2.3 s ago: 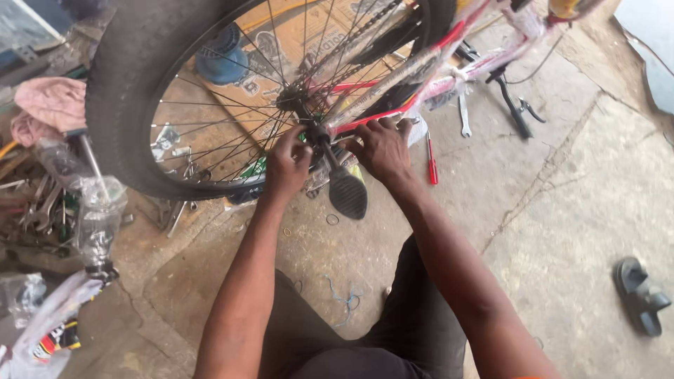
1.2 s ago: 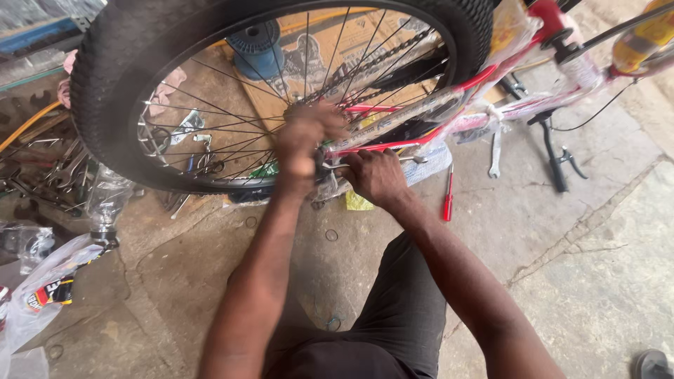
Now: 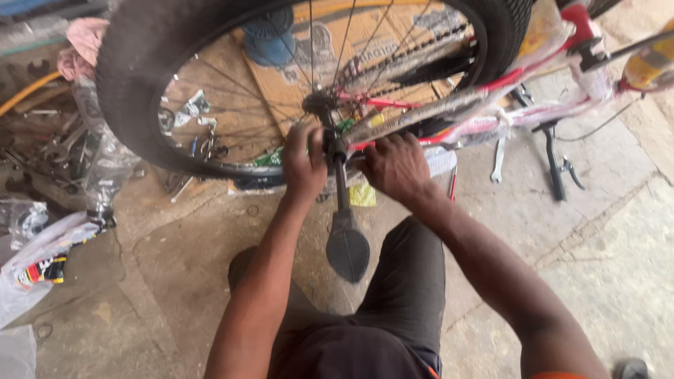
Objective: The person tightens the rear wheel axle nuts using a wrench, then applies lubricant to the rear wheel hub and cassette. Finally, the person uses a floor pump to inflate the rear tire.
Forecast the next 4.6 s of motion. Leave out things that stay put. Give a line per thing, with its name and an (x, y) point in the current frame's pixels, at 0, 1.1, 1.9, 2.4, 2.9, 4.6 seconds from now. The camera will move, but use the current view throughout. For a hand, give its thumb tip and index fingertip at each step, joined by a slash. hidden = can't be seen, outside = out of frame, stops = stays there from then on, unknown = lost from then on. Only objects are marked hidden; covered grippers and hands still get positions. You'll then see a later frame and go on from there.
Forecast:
silver L-shaped wrench: (360, 158) (356, 158) (350, 174) (358, 171) stops
left hand: (317, 132)/(319, 129) (328, 157)/(308, 130) (317, 168)/(304, 137) (318, 161)/(308, 131) (329, 163)/(307, 132) (329, 164)/(304, 131)
right hand: (356, 166)/(373, 155) (353, 161)/(369, 157) (351, 182)/(354, 175) (399, 87)/(399, 66) (652, 53)/(669, 27) unknown

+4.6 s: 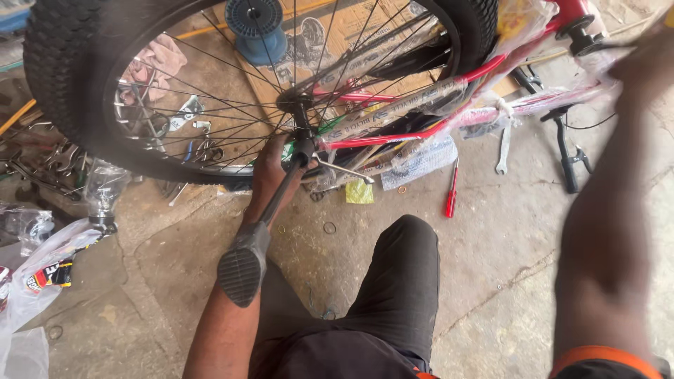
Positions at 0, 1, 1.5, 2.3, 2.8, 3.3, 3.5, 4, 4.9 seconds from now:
silver L-shaped wrench: (343, 171) (335, 167) (341, 154) (353, 164) (359, 155) (352, 181) (329, 184) (334, 163) (355, 174)
left hand: (317, 164)/(290, 132) (312, 161)/(294, 131) (311, 162)/(295, 133) (313, 161)/(291, 129) (309, 167)/(292, 136) (308, 185)/(288, 147) (306, 182)/(285, 145) (318, 163)/(293, 130) (312, 176)/(288, 145)

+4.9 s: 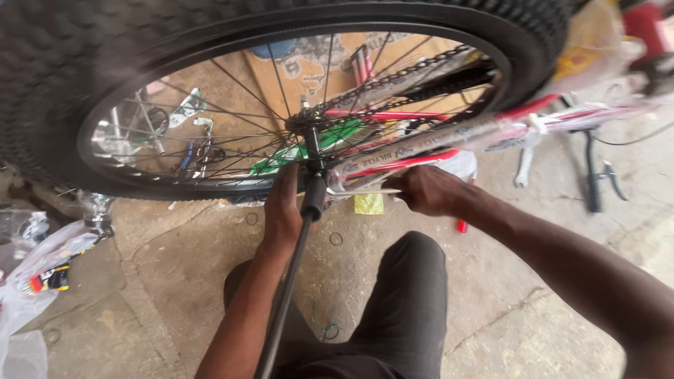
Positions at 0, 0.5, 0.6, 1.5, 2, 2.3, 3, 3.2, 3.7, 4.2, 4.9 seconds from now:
silver L-shaped wrench: (366, 192) (343, 187) (340, 180) (369, 175) (345, 194) (342, 174) (371, 178) (365, 185) (350, 187) (353, 172) (361, 162)
left hand: (321, 194)/(296, 160) (318, 185)/(295, 151) (321, 180)/(298, 144) (320, 182)/(300, 149) (320, 192)/(293, 159) (326, 178)/(301, 140) (324, 181)/(302, 146) (324, 188)/(296, 156) (322, 189)/(294, 153) (328, 175)/(302, 138) (330, 175)/(299, 134)
right hand: (400, 194)/(383, 186) (347, 196)/(340, 183) (340, 197)/(339, 179) (409, 174)/(390, 167) (359, 194)/(350, 183) (345, 191)/(351, 182) (403, 169)/(399, 168) (398, 176)/(387, 176) (368, 191)/(364, 180) (367, 182)/(374, 171) (391, 166)/(377, 155)

